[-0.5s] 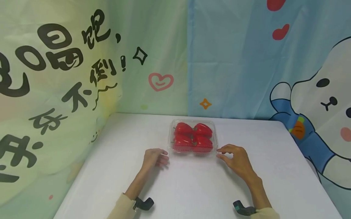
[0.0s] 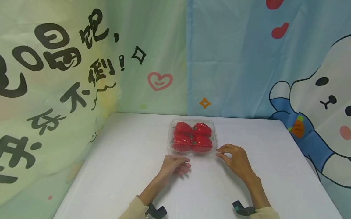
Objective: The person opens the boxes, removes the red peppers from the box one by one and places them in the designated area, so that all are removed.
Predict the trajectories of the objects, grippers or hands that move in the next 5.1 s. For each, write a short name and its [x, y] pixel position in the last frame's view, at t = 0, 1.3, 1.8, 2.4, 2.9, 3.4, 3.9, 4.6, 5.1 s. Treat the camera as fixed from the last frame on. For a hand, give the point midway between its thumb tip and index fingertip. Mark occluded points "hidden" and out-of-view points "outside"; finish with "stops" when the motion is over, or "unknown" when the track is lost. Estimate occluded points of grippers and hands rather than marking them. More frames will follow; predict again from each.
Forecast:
left hand: [194, 158] [219, 155] [220, 153] stops

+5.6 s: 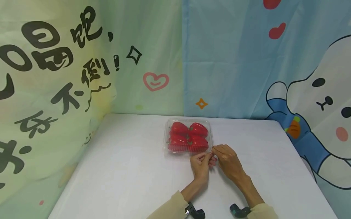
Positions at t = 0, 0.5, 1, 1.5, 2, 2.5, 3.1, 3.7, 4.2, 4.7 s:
right hand: [220, 150] [220, 150] [219, 148] [220, 150] [220, 149] [220, 149] [219, 149] [218, 149] [218, 149] [224, 128]

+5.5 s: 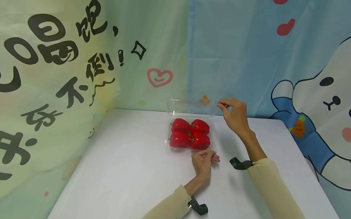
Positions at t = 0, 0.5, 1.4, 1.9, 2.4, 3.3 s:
left hand: [219, 149] [219, 148] [213, 151] [190, 155] [169, 148] [172, 144]
right hand: [223, 105] [224, 98] [224, 93] stops

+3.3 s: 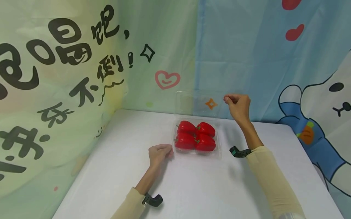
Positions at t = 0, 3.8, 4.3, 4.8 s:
clear plastic clamshell box: [196, 130] [194, 148] stops
left hand: [178, 146] [175, 163] stops

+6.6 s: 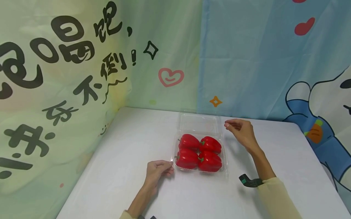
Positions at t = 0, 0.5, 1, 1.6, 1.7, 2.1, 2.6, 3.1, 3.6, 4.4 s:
right hand: [231, 123] [230, 128] [229, 133] [224, 141] [224, 142] [223, 144] [222, 147] [220, 150] [219, 152] [219, 155]

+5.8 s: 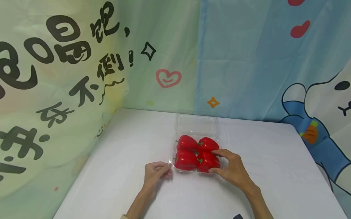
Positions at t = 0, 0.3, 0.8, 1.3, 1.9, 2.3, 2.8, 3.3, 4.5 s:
red bell pepper: [208, 162] [209, 162] [209, 162] [209, 161] [209, 161] [210, 161] [210, 159] [211, 159] [215, 153]
right hand: [216, 159] [216, 159] [214, 160] [215, 159] [215, 158] [215, 157] [215, 155] [215, 155] [220, 150]

